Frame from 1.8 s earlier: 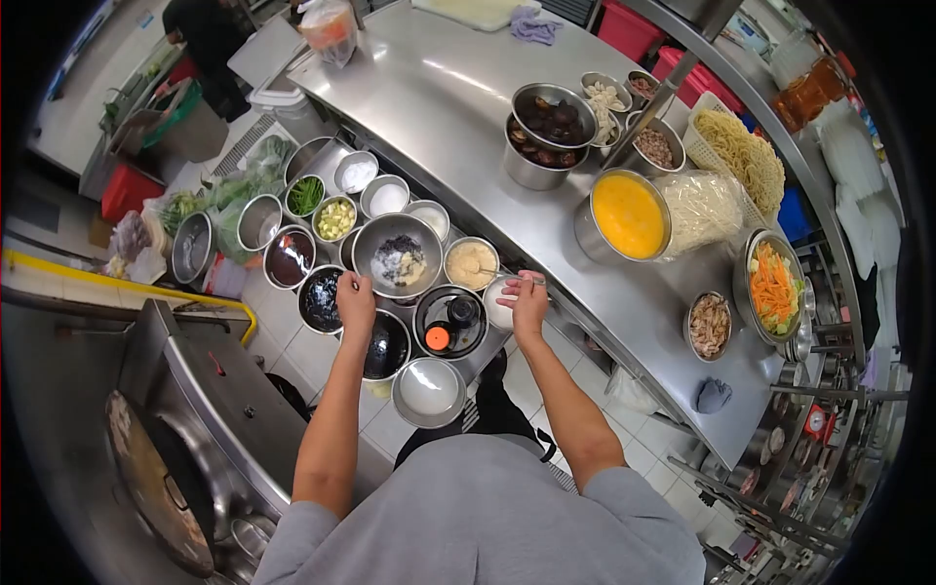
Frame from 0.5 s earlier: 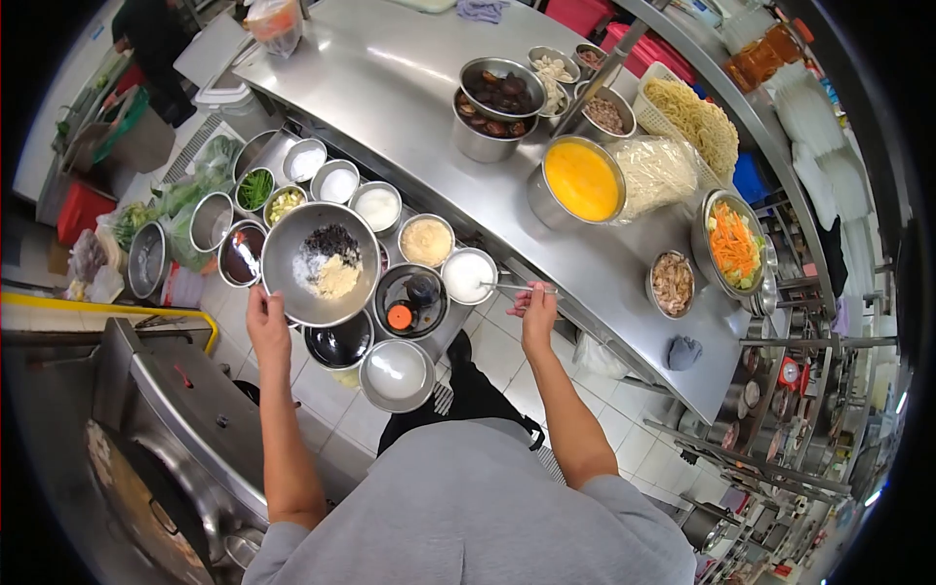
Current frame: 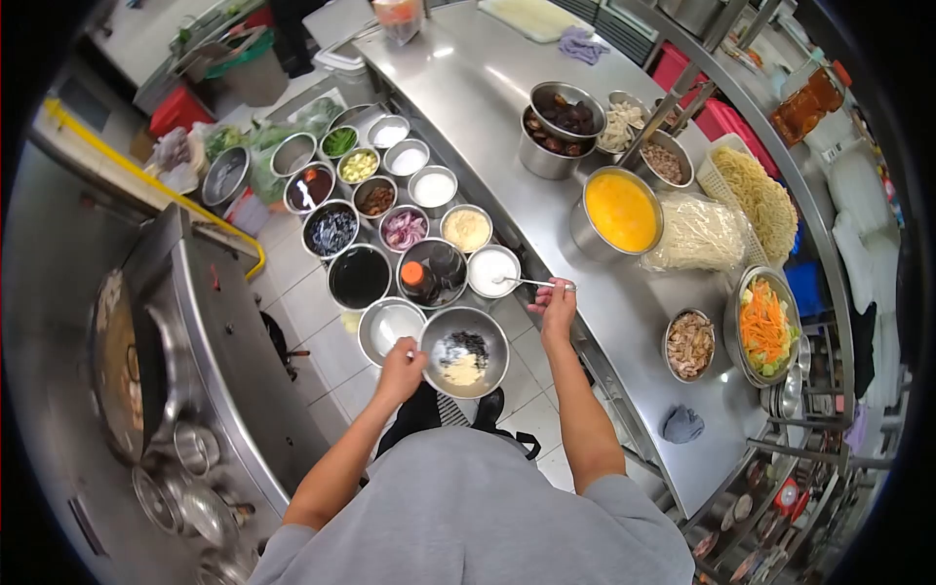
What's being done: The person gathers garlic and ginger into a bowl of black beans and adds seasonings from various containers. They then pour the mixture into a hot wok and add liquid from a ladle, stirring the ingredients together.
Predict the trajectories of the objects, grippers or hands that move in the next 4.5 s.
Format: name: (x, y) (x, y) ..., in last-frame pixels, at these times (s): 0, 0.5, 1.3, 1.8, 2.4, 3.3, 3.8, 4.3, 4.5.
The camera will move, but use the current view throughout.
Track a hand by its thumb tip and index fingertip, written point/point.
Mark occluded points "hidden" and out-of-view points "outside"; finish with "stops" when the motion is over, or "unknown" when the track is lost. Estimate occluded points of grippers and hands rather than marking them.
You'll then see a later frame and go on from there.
steel mixing bowl: (464, 352) (493, 335) (486, 327) (478, 328) (480, 329) (391, 406) (283, 508) outside outside
thin-handled metal spoon: (524, 281) (531, 298) (529, 296) (525, 277) (518, 266) hidden hidden hidden hidden
left hand: (423, 355)/(417, 359) (459, 346)/(453, 353) (453, 339)/(447, 346) (445, 341)/(440, 347) (448, 341)/(441, 349) (363, 433)/(363, 439) (294, 533)/(299, 539) outside outside
right hand: (559, 283)/(550, 282) (563, 299)/(556, 298) (568, 292)/(558, 290) (561, 277)/(552, 275) (544, 260)/(538, 259) (529, 303)/(539, 283) (367, 450)/(354, 442) (331, 540)/(333, 537) outside

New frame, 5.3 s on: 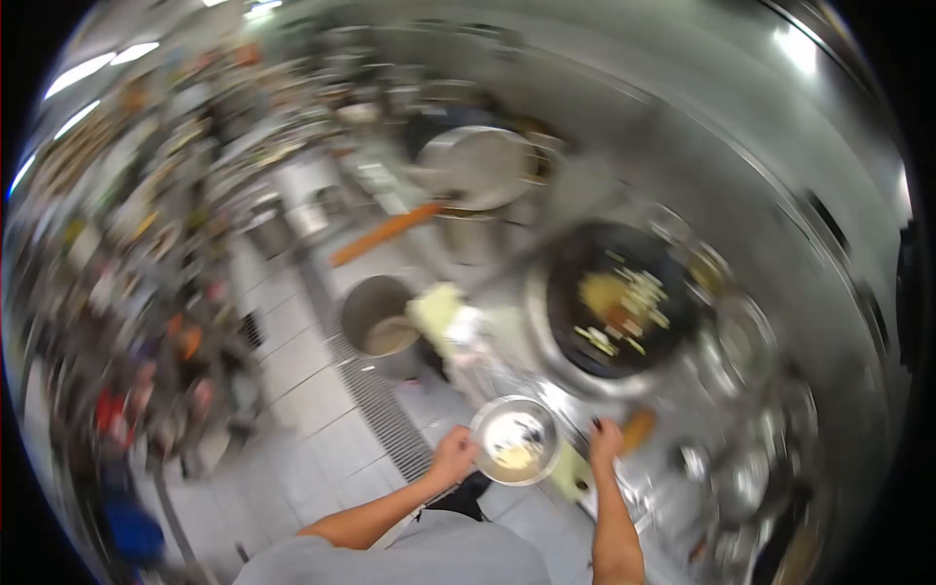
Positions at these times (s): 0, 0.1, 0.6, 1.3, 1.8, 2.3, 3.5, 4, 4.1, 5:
steel mixing bowl: (515, 439) (540, 442) (654, 543) outside outside outside outside outside outside outside
flat-handled steel measuring spoon: (602, 555) (601, 569) outside hidden outside hidden outside hidden hidden hidden
left hand: (477, 446)/(472, 444) (498, 442)/(498, 440) (644, 526)/(642, 526) outside outside outside outside outside outside outside
right hand: (592, 426)/(598, 425) (616, 437)/(615, 438) outside outside outside unknown

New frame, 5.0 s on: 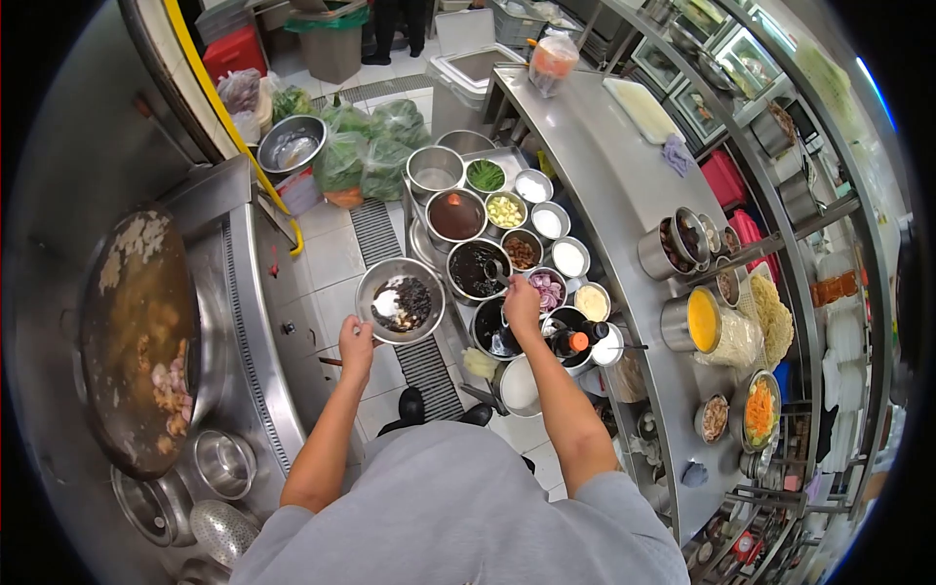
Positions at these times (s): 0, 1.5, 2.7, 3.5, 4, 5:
steel mixing bowl: (399, 300) (446, 271) (463, 266) (443, 269) (412, 270) (387, 386)
flat-handled steel measuring spoon: (500, 276) (489, 265) (497, 268) (498, 259) (478, 273) (412, 365)
left hand: (368, 322)/(365, 328) (415, 284)/(407, 290) (426, 278)/(419, 286) (411, 282)/(404, 289) (381, 286)/(374, 291) (367, 420)/(370, 425)
right hand: (515, 283)/(514, 274) (502, 288)/(500, 281) (520, 286)/(514, 275) (513, 279)/(511, 273) (491, 285)/(489, 280) (448, 369)/(440, 365)

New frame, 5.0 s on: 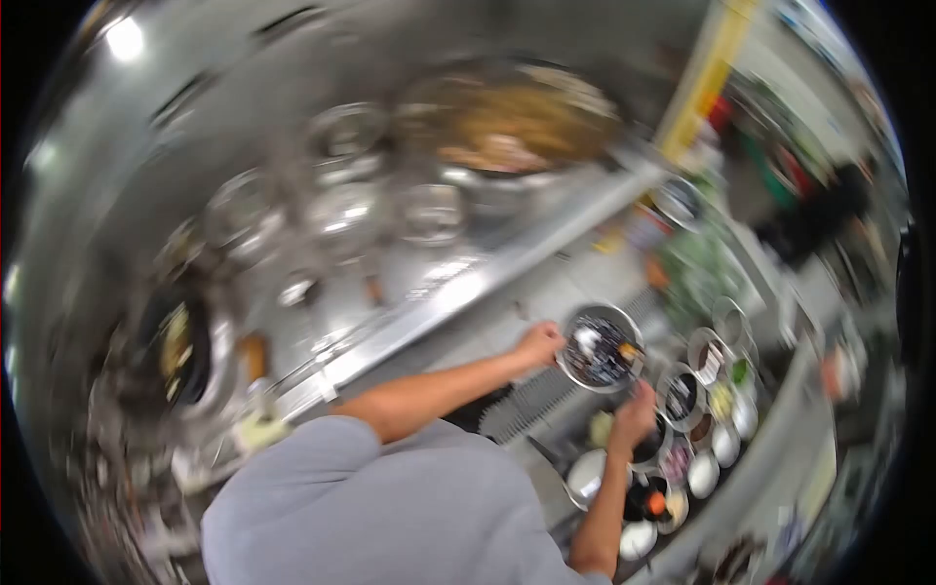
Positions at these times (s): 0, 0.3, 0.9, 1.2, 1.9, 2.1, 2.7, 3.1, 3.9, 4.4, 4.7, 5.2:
steel mixing bowl: (600, 347) (449, 337) (152, 369) (142, 369) (124, 348) (133, 353) (137, 357) (137, 354) (135, 343) (143, 356) (148, 353) (141, 361)
flat-handled steel measuring spoon: (632, 360) (474, 340) (172, 337) hidden hidden hidden (163, 339) (158, 342) (149, 348) (164, 348) (143, 354) (169, 337)
left hand: (561, 339)/(556, 343) (408, 351)/(405, 357) (146, 389)/(150, 392) (134, 374)/(133, 373) (118, 352)/(116, 351) (124, 355)/(122, 356) (129, 364)/(128, 368) (128, 359)/(128, 364) (129, 354)/(129, 354) (133, 364)/(135, 370) (140, 364)/(142, 369) (131, 367)/(133, 374)
right hand: (638, 391)/(638, 383) (498, 366)/(498, 356) (182, 335)/(181, 331) (170, 333)/(171, 328) (167, 328)/(170, 328) (153, 326)/(155, 330) (164, 334)/(165, 338) (153, 333)/(155, 331) (155, 342)/(153, 342) (165, 338)/(166, 340) (144, 340)/(145, 341) (170, 328)/(171, 330)

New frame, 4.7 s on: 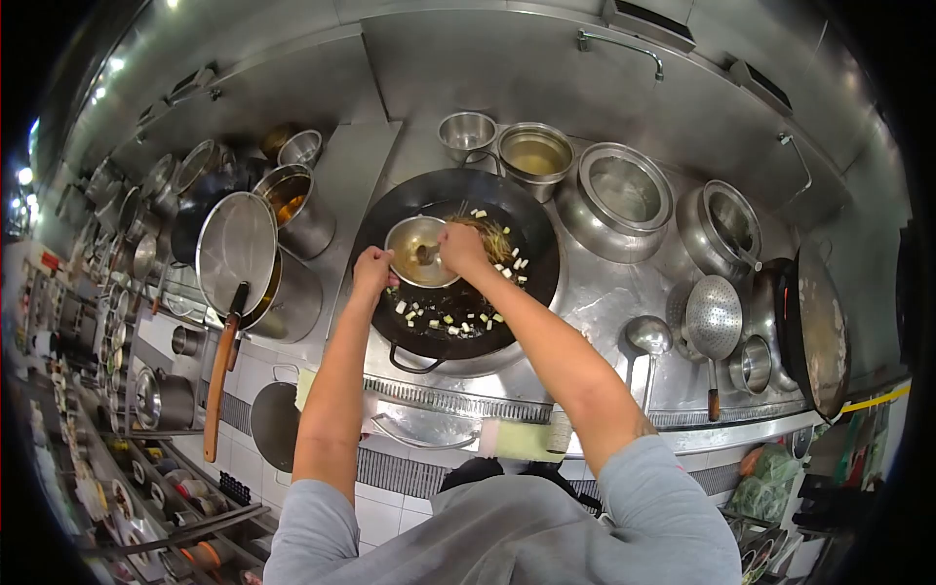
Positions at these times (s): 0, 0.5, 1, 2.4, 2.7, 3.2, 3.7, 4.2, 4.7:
steel mixing bowl: (423, 250) (406, 253) (440, 256) (400, 256) (393, 267) (378, 273) (414, 268) (474, 206) (626, 293)
flat-handled steel measuring spoon: (429, 254) (490, 266) (426, 258) (507, 256) (537, 259) (501, 258) (466, 256) (565, 240) (717, 332)
left hand: (392, 250)/(389, 260) (376, 245)/(369, 257) (407, 253)/(402, 261) (384, 277)/(386, 270) (370, 293)/(371, 287) (354, 266)/(347, 267) (383, 258)/(373, 265) (446, 231)/(454, 221) (605, 282)/(599, 285)
right hand: (452, 241)/(447, 240) (506, 260)/(498, 259) (444, 250)/(440, 245) (539, 266)/(536, 263) (559, 261)/(558, 257) (511, 255)/(510, 252) (485, 249)/(483, 248) (594, 266)/(594, 261) (718, 349)/(720, 347)

